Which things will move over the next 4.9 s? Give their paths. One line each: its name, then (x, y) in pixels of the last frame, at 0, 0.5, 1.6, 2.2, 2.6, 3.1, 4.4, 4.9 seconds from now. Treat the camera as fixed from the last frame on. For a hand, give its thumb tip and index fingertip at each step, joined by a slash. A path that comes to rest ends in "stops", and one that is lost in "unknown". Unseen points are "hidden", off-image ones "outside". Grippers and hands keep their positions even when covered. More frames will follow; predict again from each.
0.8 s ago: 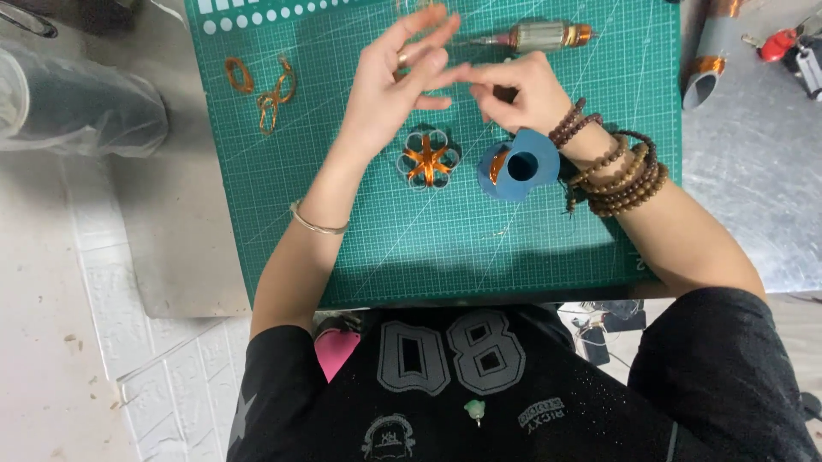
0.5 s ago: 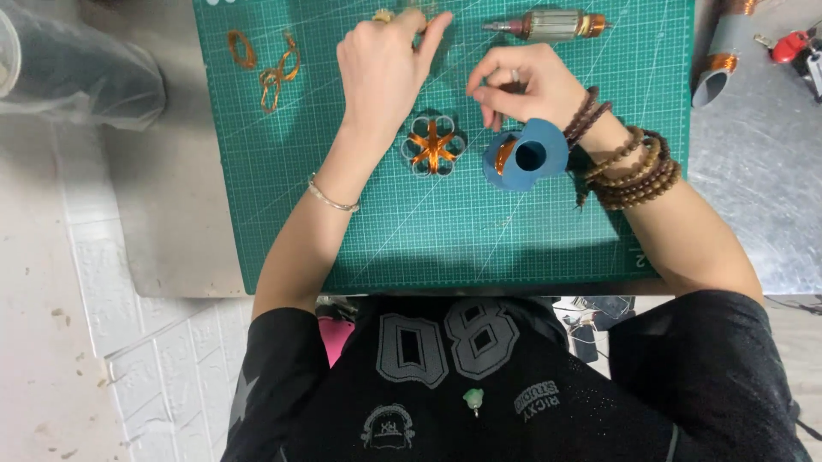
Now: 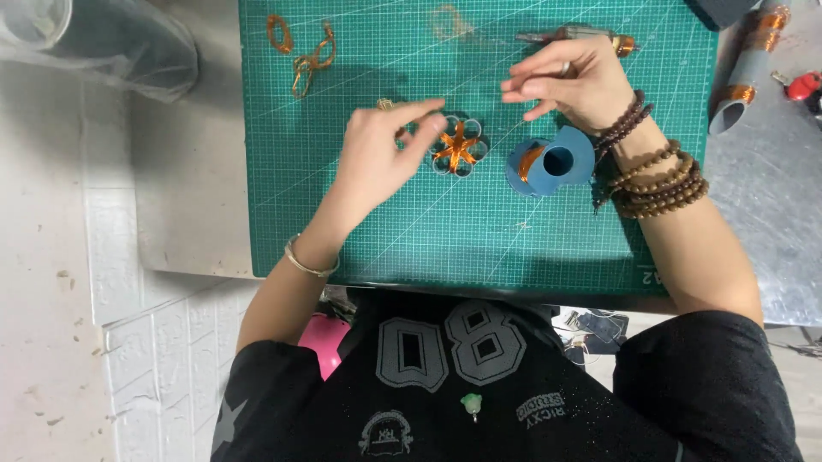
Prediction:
gray tube cluster wound with copper wire: (457, 146) (459, 135) (432, 57) (479, 99) (479, 133) (443, 153) (447, 140) (469, 118)
tangle of thin copper wire: (450, 23) outside hidden (504, 119) (496, 133) (486, 149) hidden hidden
left hand: (449, 130)/(446, 96) (474, 163)/(473, 109) (445, 72)/(422, 13) (490, 98)/(505, 39) (478, 119)/(504, 67) (470, 139)/(483, 136) (465, 120)/(470, 124) (467, 119)/(481, 65)
right hand: (520, 91)/(509, 74) (545, 45)/(539, 29) (514, 85)/(507, 80) (516, 94)/(530, 84) (518, 98)/(515, 96) (493, 117)/(498, 122) (506, 100)/(506, 105) (505, 105)/(501, 103)

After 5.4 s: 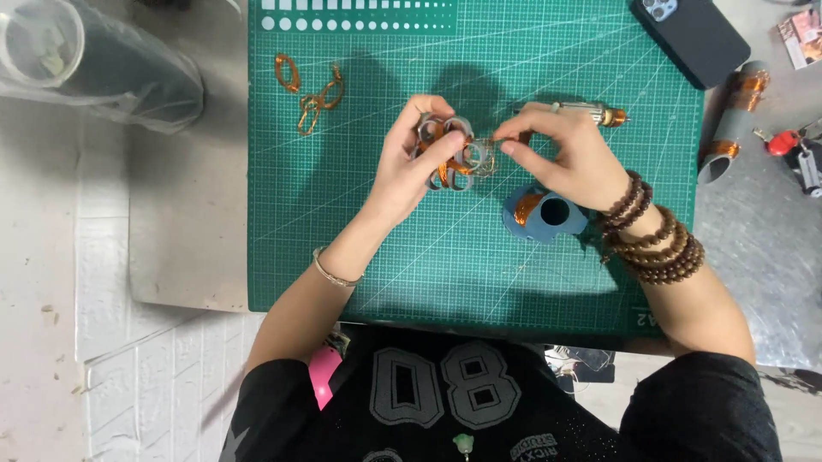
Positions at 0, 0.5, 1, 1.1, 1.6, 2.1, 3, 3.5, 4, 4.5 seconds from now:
gray tube cluster wound with copper wire: (446, 153) (457, 148) (465, 165) (467, 162) (466, 161) (467, 164) stops
tangle of thin copper wire: (483, 155) (494, 125) (478, 139) (476, 130) (484, 114) (480, 118) (476, 126) (447, 121) (407, 101) (443, 74)
left hand: (462, 140)/(449, 115) (473, 148)/(479, 130) (492, 189)/(476, 180) (482, 166)/(481, 153) (470, 141)/(469, 121) (487, 153)/(491, 136) (458, 135)/(470, 139) (454, 124)/(448, 108) (388, 89)/(398, 86) (424, 120)/(441, 99)
right hand: (504, 143)/(494, 140) (516, 130)/(508, 117) (502, 147)/(495, 144) (501, 150)/(491, 146) (499, 144)/(494, 143) (495, 149)/(489, 143) (488, 153)/(487, 159) (489, 153)/(486, 156) (488, 154)/(485, 157) (492, 143)/(488, 147)

